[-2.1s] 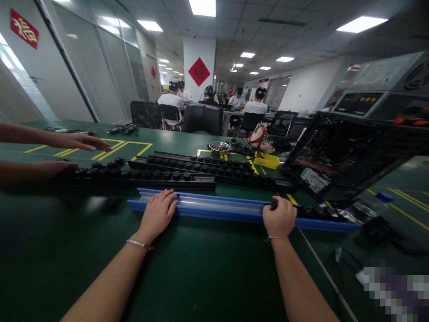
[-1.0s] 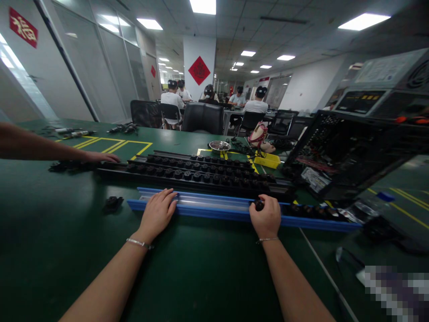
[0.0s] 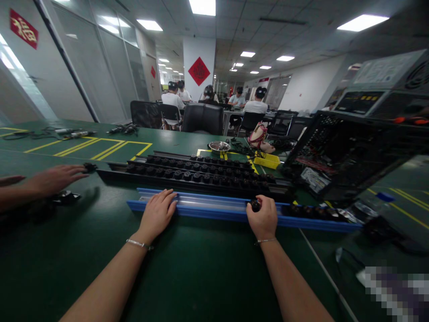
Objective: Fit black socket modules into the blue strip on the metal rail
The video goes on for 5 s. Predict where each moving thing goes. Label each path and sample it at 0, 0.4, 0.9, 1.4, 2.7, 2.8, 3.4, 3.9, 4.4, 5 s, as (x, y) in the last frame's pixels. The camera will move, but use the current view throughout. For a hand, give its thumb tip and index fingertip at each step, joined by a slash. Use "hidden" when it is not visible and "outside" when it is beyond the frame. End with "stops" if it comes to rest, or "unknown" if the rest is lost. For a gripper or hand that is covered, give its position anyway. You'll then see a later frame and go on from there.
black socket module: (255, 205) (255, 205) (254, 205) (252, 204) (246, 204) (246, 204) (242, 204) (240, 204) (238, 204) (236, 204)
left hand: (175, 203)/(177, 194) (176, 203)/(177, 194) (175, 203)/(177, 194) (175, 203)/(177, 194) (175, 202)/(177, 194) (176, 203)/(179, 195) (192, 213)/(195, 199) (196, 218)/(204, 202) (216, 230)/(226, 211) (228, 233)/(237, 213)
right hand: (252, 204)/(256, 197) (251, 204)/(254, 197) (249, 204)/(254, 197) (246, 204)/(251, 198) (240, 203)/(246, 198) (240, 204)/(246, 198) (238, 204)/(243, 199) (236, 204)/(242, 199) (235, 204)/(238, 200) (235, 204)/(236, 201)

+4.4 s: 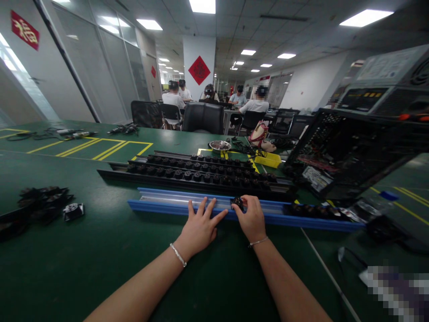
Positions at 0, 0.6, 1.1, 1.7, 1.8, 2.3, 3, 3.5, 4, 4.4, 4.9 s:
black socket module: (239, 203) (236, 203) (235, 203) (234, 203) (234, 203) (230, 202) (226, 202) (222, 201) (218, 201) (217, 201) (214, 200)
left hand: (217, 229)/(227, 210) (229, 233)/(238, 212) (239, 230)/(240, 205) (244, 227)/(243, 203) (244, 225)/(243, 203) (241, 223)/(238, 203) (238, 220)/(233, 202) (234, 219)/(229, 201) (229, 218)/(226, 201) (226, 217)/(225, 201) (222, 214)/(221, 201)
right hand: (236, 203)/(239, 199) (236, 204)/(237, 200) (239, 203)/(236, 201) (247, 201)/(244, 199) stops

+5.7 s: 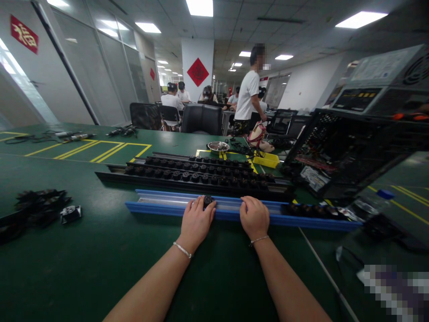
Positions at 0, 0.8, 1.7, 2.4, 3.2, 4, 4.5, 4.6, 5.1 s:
black socket module: (208, 201) (202, 200) (200, 200) (195, 199) (186, 197) (179, 195) (174, 194) (174, 194) (170, 194)
left hand: (213, 210)/(215, 202) (208, 208)/(210, 202) (206, 208)/(208, 202) (200, 206)/(203, 201) (189, 203)/(193, 199) (182, 200)/(186, 197) (177, 199)/(181, 196) (177, 198)/(181, 196) (173, 198)/(177, 195)

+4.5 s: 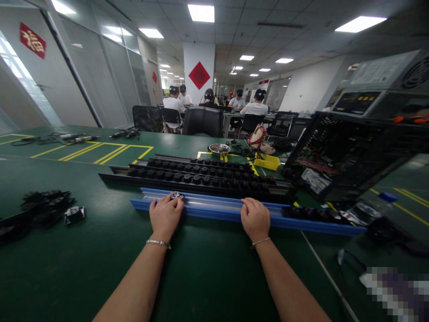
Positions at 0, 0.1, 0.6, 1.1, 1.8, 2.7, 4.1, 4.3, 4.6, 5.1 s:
black socket module: (176, 196) (175, 196) (171, 196) (169, 195) (165, 195) (161, 194) hidden (147, 192) (144, 191) (141, 191)
left hand: (179, 200)/(182, 198) (178, 200)/(182, 198) (174, 199)/(178, 197) (171, 198)/(175, 196) (167, 198)/(172, 194) (163, 197)/(168, 194) unknown

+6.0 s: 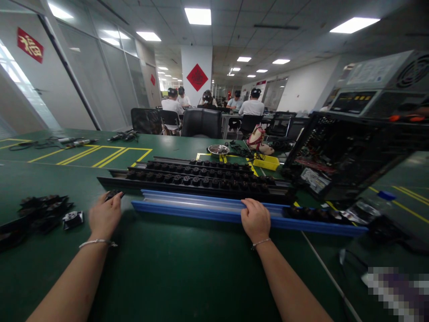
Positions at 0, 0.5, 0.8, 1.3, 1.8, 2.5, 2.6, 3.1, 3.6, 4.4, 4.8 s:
black socket module: (105, 204) (83, 209) stops
black socket module: (288, 213) (288, 213) (288, 213) (289, 211) (290, 210) (284, 209) (283, 208) (277, 208) (263, 208) (260, 207) (256, 208)
right hand: (247, 208)/(242, 201) (247, 208)/(241, 201) (258, 204)/(256, 195) (286, 210)/(290, 201) (289, 210)/(288, 202) (283, 209)/(280, 202) (282, 208)/(279, 202) (275, 208)/(273, 202) (261, 207)/(257, 201) (257, 207)/(262, 200) (252, 206)/(256, 201)

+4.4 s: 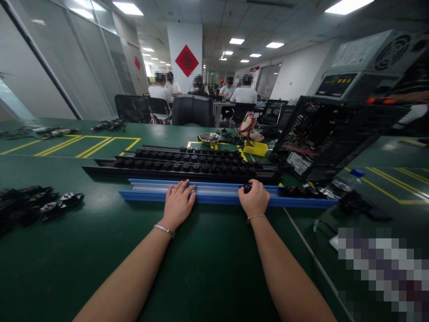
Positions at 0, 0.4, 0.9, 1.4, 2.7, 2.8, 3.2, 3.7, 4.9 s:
black socket module: (247, 188) (243, 188) (240, 188) (237, 189) (232, 188) (232, 188) (229, 188) (225, 188) (216, 187)
right hand: (244, 188)/(249, 182) (240, 188)/(243, 183) (236, 187)/(240, 184) (232, 187)/(237, 185) (227, 187)/(231, 185) (227, 187)/(231, 185) (226, 188)/(229, 185) (224, 189)/(225, 185) (217, 194)/(219, 184)

